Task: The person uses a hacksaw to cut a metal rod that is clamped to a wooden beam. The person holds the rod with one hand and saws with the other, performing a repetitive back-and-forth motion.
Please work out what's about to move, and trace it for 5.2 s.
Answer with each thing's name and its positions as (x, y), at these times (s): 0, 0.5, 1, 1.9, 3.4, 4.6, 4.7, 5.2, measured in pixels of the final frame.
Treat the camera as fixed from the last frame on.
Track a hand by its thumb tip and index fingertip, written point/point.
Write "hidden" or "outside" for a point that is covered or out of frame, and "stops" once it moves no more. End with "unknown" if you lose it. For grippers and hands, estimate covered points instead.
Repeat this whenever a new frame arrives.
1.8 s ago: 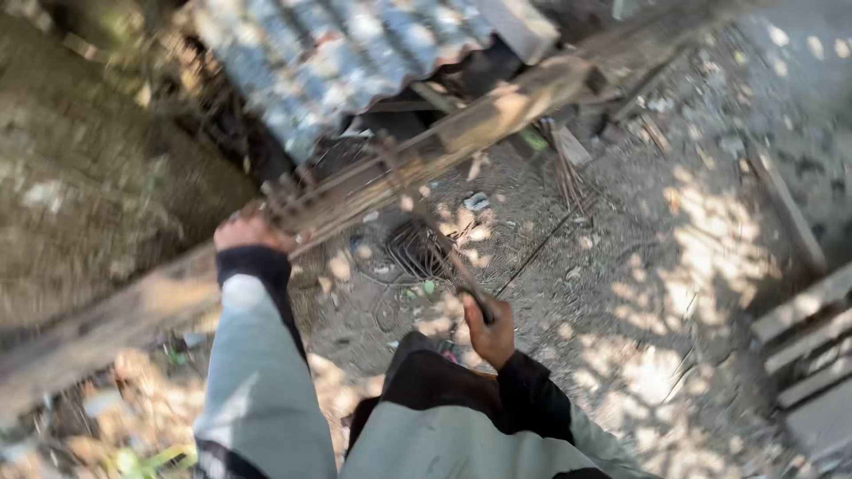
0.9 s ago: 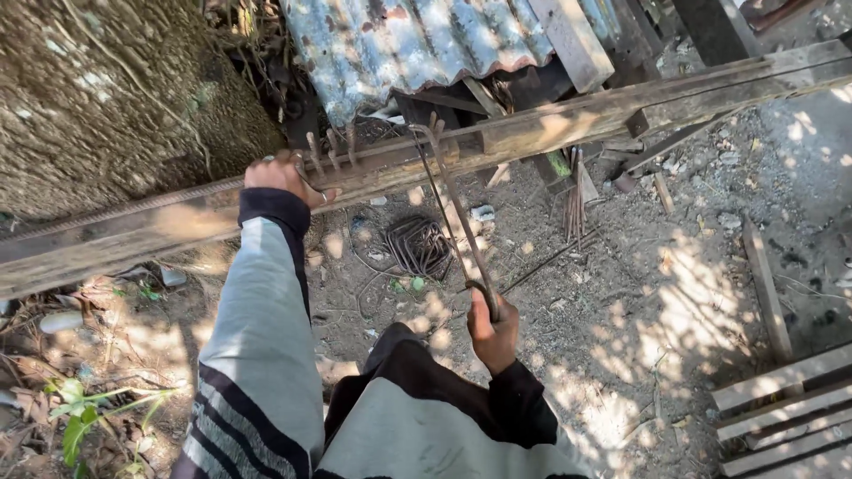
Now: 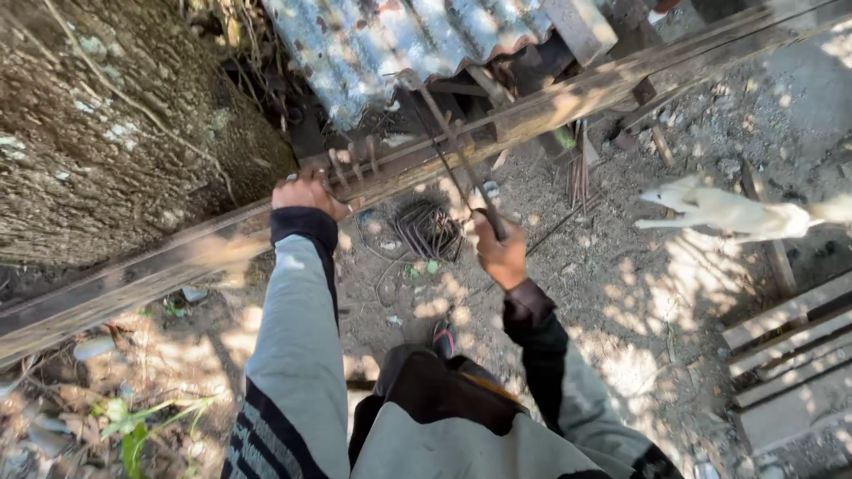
metal-framed hacksaw: (453, 153) (478, 209) (487, 220) (440, 118) (450, 153) (481, 210) (462, 180) (432, 121)
right hand: (474, 215)/(480, 248) (494, 266)/(484, 263) (491, 268)/(493, 289) (464, 183)/(468, 218) (479, 224)/(471, 235) (506, 282)/(509, 317) (487, 252)/(488, 287) (458, 196)/(460, 226)

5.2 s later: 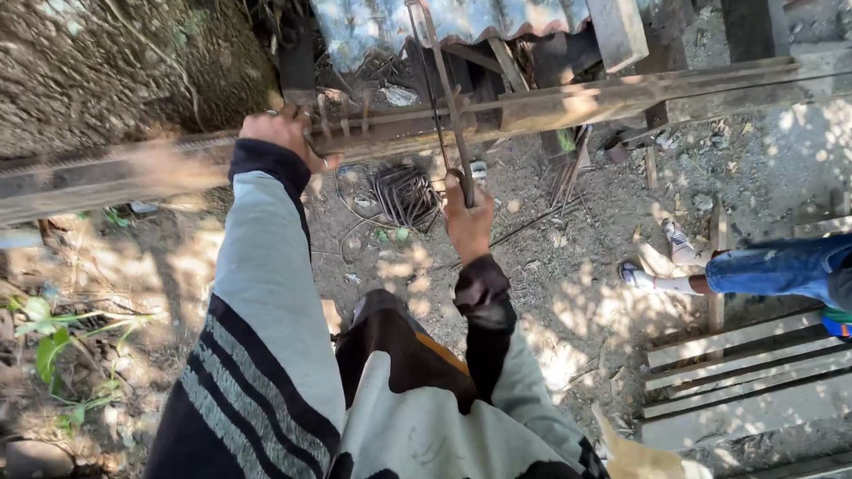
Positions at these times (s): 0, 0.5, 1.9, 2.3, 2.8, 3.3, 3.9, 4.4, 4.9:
metal-framed hacksaw: (442, 100) (469, 216) (441, 104) (465, 205) (442, 102) (466, 201) (453, 159) (452, 104) (466, 208)
right hand: (450, 185)/(445, 217) (480, 288)/(476, 323) (451, 183)/(446, 214) (475, 284)/(462, 298) (448, 175)/(444, 215) (475, 283)/(471, 312) (461, 242)/(460, 272) (455, 179)/(450, 215) (474, 285)/(470, 315)

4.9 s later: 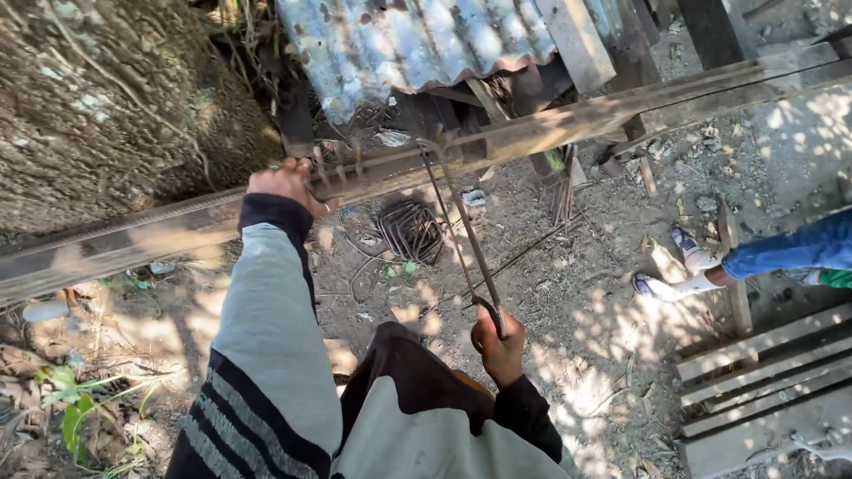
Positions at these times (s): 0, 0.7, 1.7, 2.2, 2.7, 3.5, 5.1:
metal-framed hacksaw: (462, 233) (466, 237) (430, 132) (463, 236) (449, 194) (444, 174) (450, 199)
left hand: (334, 209)/(306, 175) (333, 208)/(306, 172) (325, 204)/(304, 175) (343, 201)/(293, 199) (331, 208)/(305, 176) (329, 204)/(304, 174) (314, 202)/(304, 176)
right hand: (478, 306)/(478, 336) (504, 308)/(491, 338) (468, 217)/(468, 250) (495, 308)/(492, 337) (475, 265)/(463, 298) (463, 239)/(458, 274) (479, 274)/(476, 307)

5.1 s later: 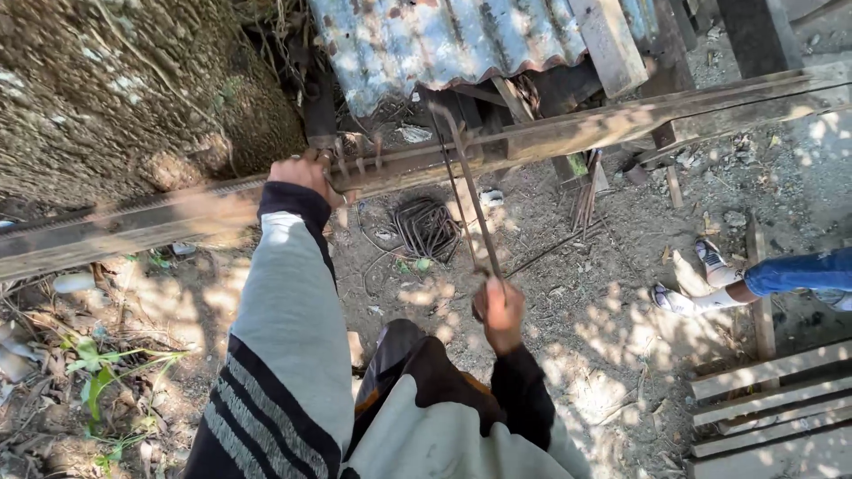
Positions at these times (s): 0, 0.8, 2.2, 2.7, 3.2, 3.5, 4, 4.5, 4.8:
metal-framed hacksaw: (467, 200) (489, 214) (455, 171) (452, 152) (468, 216) (469, 200) (461, 163) (481, 228) (469, 167)
left hand: (331, 195)/(322, 168) (363, 187)/(328, 175) (339, 195)/(319, 180) (338, 196)/(322, 168) (334, 195)/(323, 163) (342, 198)/(320, 168) (339, 195)/(320, 169) (355, 192)/(321, 168) (345, 192)/(323, 172)
right hand: (491, 277)/(486, 311) (521, 292)/(501, 313) (482, 257)/(470, 279) (474, 232)/(464, 260) (493, 294)/(485, 325) (491, 267)/(484, 298) (475, 231)/(465, 265) (504, 315)/(500, 330) (484, 235)/(482, 274)

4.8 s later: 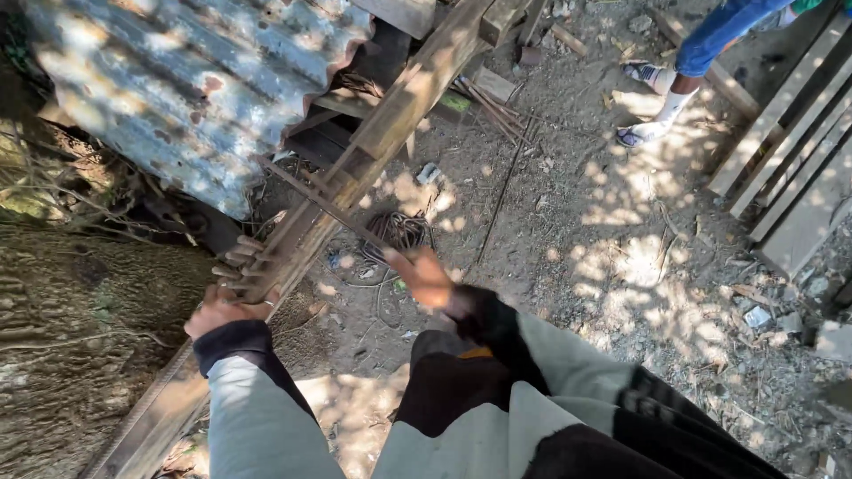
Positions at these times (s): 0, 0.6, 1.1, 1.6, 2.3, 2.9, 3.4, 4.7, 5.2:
metal-framed hacksaw: (330, 210) (375, 244) (290, 194) (382, 252) (374, 248) (302, 207) (350, 229) (319, 218) (334, 222)
left hand: (264, 301)/(234, 301) (274, 303)/(234, 302) (260, 303)/(231, 299) (266, 302)/(227, 290) (261, 305)/(228, 290) (256, 301)/(226, 289) (256, 307)/(224, 298) (247, 309)/(237, 298) (273, 299)/(227, 292)
right hand: (389, 252)/(414, 283) (440, 292)/(460, 317) (347, 232)/(378, 264) (443, 295)/(464, 324) (437, 299)/(459, 325) (361, 245)/(389, 278) (428, 270)/(446, 295) (379, 260)/(408, 292) (404, 268)/(425, 297)

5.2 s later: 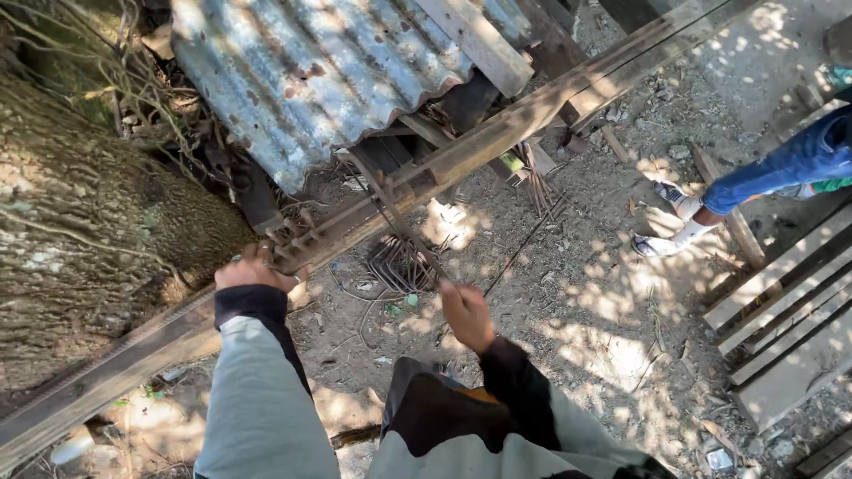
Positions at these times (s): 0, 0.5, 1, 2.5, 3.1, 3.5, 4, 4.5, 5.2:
metal-framed hacksaw: (397, 221) (407, 235) (384, 200) (428, 268) (390, 220) (396, 226) (414, 250) (372, 190) (388, 216)
left hand: (306, 272)/(266, 250) (305, 277)/(271, 257) (292, 276)/(266, 251) (279, 278)/(267, 254) (298, 280)/(271, 258) stops
right hand: (445, 285)/(454, 317) (450, 295)/(461, 330) (409, 231)/(412, 262) (481, 331)/(484, 362) (434, 279)/(436, 315) (445, 286)/(454, 315) (460, 312)/(464, 347) (416, 239)/(419, 279) (439, 269)/(447, 307)

